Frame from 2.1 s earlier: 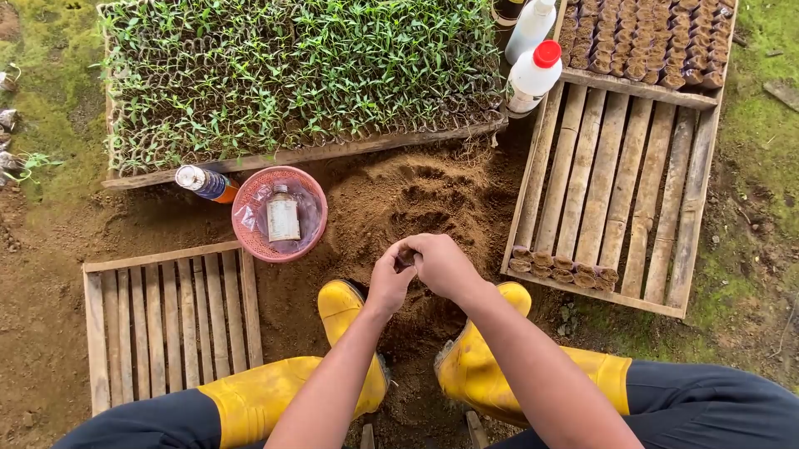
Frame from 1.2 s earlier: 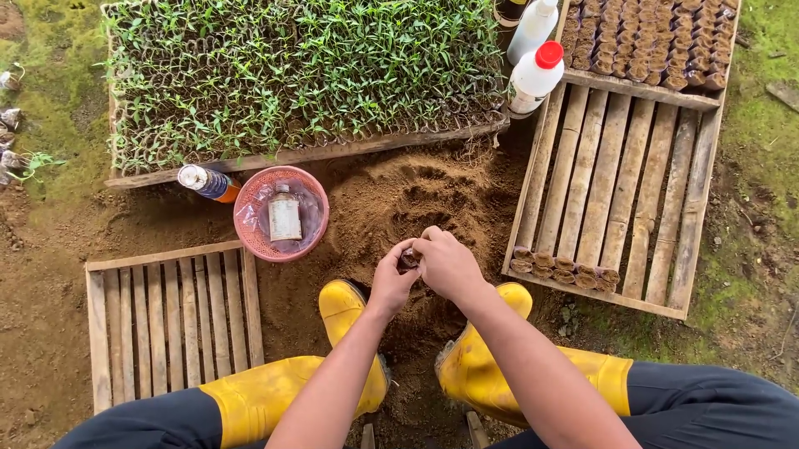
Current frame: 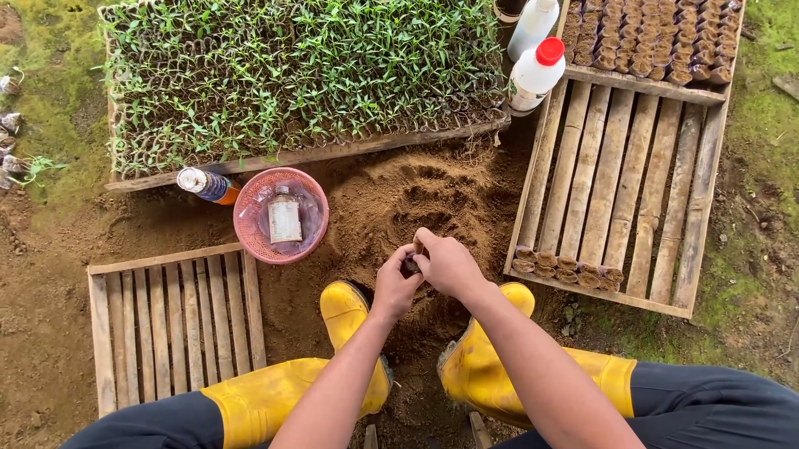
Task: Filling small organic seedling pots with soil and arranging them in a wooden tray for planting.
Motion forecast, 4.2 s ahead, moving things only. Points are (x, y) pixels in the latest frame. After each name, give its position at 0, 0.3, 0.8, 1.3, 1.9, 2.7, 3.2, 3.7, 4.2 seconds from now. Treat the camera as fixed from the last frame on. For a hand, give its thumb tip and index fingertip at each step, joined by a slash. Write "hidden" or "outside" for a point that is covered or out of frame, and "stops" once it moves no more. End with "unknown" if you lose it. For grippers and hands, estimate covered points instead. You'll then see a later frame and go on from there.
right hand: (419, 259)/(421, 254) (421, 244)/(421, 245) (434, 274)/(429, 272) (413, 256)/(404, 262) (411, 257)/(410, 253) (426, 255)/(423, 253) (427, 282)/(425, 274) (424, 249)/(410, 253) (412, 251)/(404, 250)

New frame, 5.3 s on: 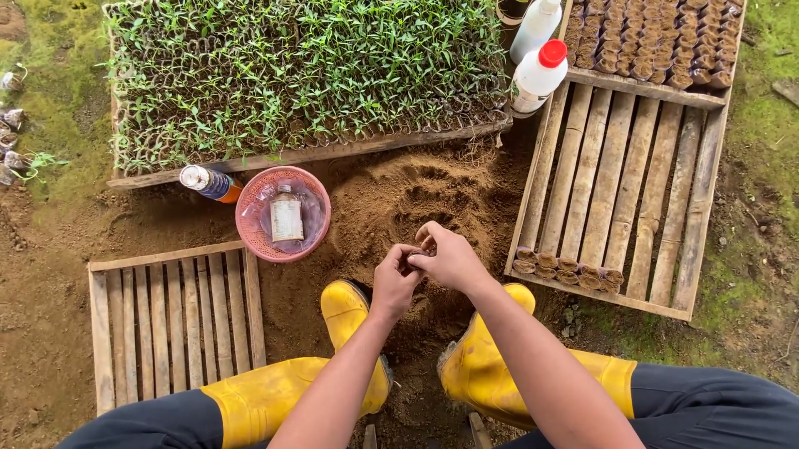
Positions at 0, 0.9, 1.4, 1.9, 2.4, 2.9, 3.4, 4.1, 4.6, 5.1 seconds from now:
right hand: (411, 262)/(416, 242) (414, 262)/(414, 236) (409, 258)/(409, 234) (411, 258)/(410, 230) (415, 256)/(413, 231) (408, 259)/(409, 232) (410, 256)/(410, 233) (426, 288)/(423, 278) (433, 256)/(425, 249) (420, 246)/(408, 250)

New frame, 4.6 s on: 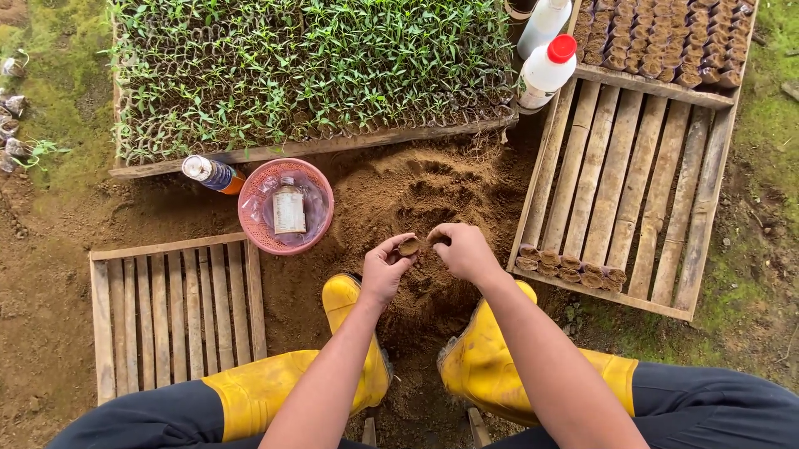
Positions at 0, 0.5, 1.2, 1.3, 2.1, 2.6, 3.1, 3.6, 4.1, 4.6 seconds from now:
small soil-filled seedling pot: (408, 247) (411, 250) (404, 261) (402, 265) (433, 274) (460, 241) (444, 229) (450, 234) (453, 232) (464, 234)
left hand: (418, 259)/(413, 234) (421, 262)/(417, 237) (424, 268)/(421, 244) (425, 268)/(421, 244) (452, 288)/(449, 260) (476, 254)/(474, 225) (462, 248)/(457, 212) (465, 251)/(466, 219) (478, 244)/(478, 216) (481, 243)/(482, 222)
right hand: (437, 252)/(429, 245) (423, 242)/(412, 245) (410, 250)/(410, 242) (406, 252)/(407, 245) (428, 264)/(426, 262) (457, 232)/(453, 234) (443, 230)/(436, 210) (452, 232)/(443, 216) (456, 231)/(448, 212) (464, 234)/(458, 208)

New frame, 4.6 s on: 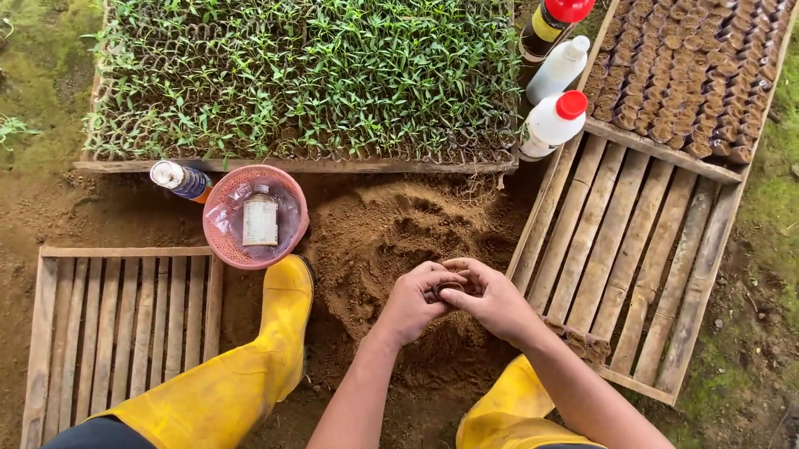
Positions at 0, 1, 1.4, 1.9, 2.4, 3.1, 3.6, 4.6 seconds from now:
small soil-filled seedling pot: (443, 291) (408, 274) (415, 275) (429, 283) (437, 282) (438, 279) (454, 285) (586, 308)
left hand: (461, 304)/(465, 280) (416, 281)/(417, 260) (419, 288)/(420, 262) (438, 290)/(444, 269) (447, 292)/(449, 269) (448, 286)/(450, 266) (462, 291)/(466, 274) (582, 294)/(596, 289)
right hand: (443, 292)/(441, 260) (435, 312)/(418, 290) (449, 287)/(438, 285) (437, 283)/(439, 255) (440, 281)/(442, 258) (448, 275)/(451, 259) (467, 285)/(467, 285) (594, 313)/(590, 312)

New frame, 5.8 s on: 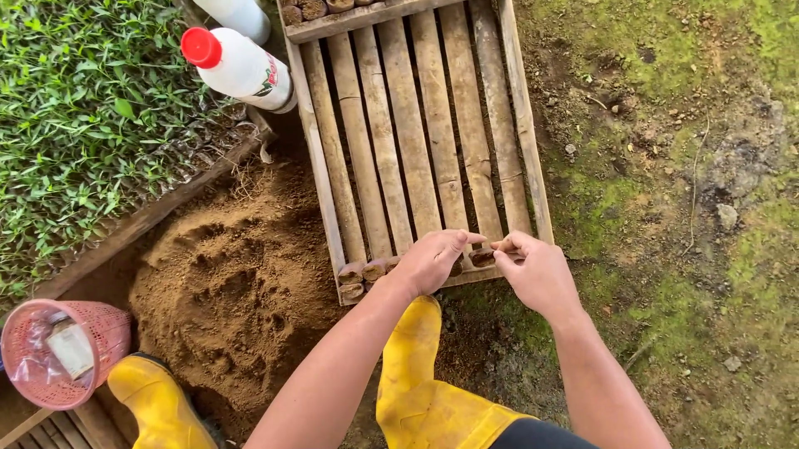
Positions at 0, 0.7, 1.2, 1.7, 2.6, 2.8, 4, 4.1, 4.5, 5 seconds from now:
left hand: (464, 225)/(483, 240) (461, 233)/(470, 254) (458, 228)/(475, 246) (456, 293)/(467, 255) (467, 301)/(480, 259) (466, 301)/(479, 258) (353, 269)/(361, 293) (302, 271)/(313, 286) (121, 293)/(132, 297) (64, 336)/(60, 334)
right hand: (495, 258)/(493, 259) (484, 268)/(484, 268) (493, 267)/(480, 256) (493, 267)/(486, 262) (504, 262)/(500, 255) (507, 263)/(503, 258) (349, 257)/(344, 259) (296, 269)/(291, 274) (134, 291)/(128, 286) (110, 335)/(107, 314)

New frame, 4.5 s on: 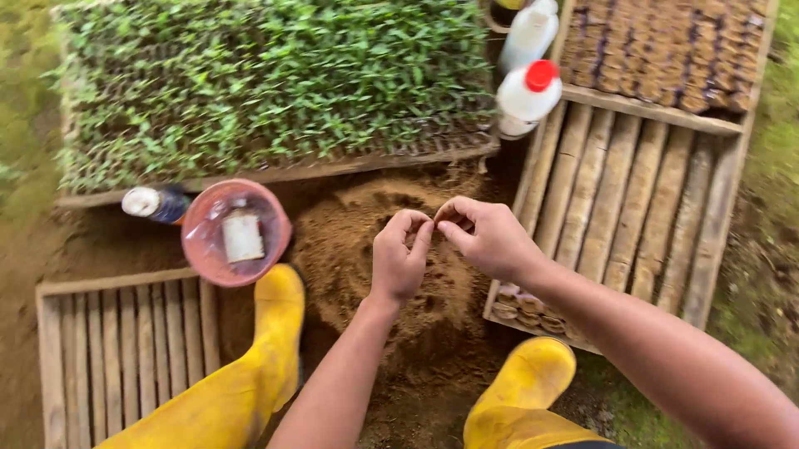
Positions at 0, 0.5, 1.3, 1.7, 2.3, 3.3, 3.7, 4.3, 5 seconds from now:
small empty translucent seedling sleeve: hidden hidden (300, 199) (327, 207) (385, 222) (461, 247) (457, 253) (442, 263) (431, 269)
left hand: (428, 221)/(431, 228) (291, 217)/(289, 214) (303, 211)/(309, 213) (318, 217)/(316, 224) (386, 219)/(385, 222) (458, 248)/(455, 249) (453, 254)/(455, 255) (441, 257)/(438, 259) (432, 267)/(430, 271)
right hand: (443, 225)/(435, 218) (374, 243)/(369, 224) (357, 242)/(351, 226) (339, 227)/(325, 189) (384, 226)/(379, 205) (459, 257)/(461, 232) (458, 263)/(455, 244) (453, 288)/(442, 268) (453, 280)/(443, 266)

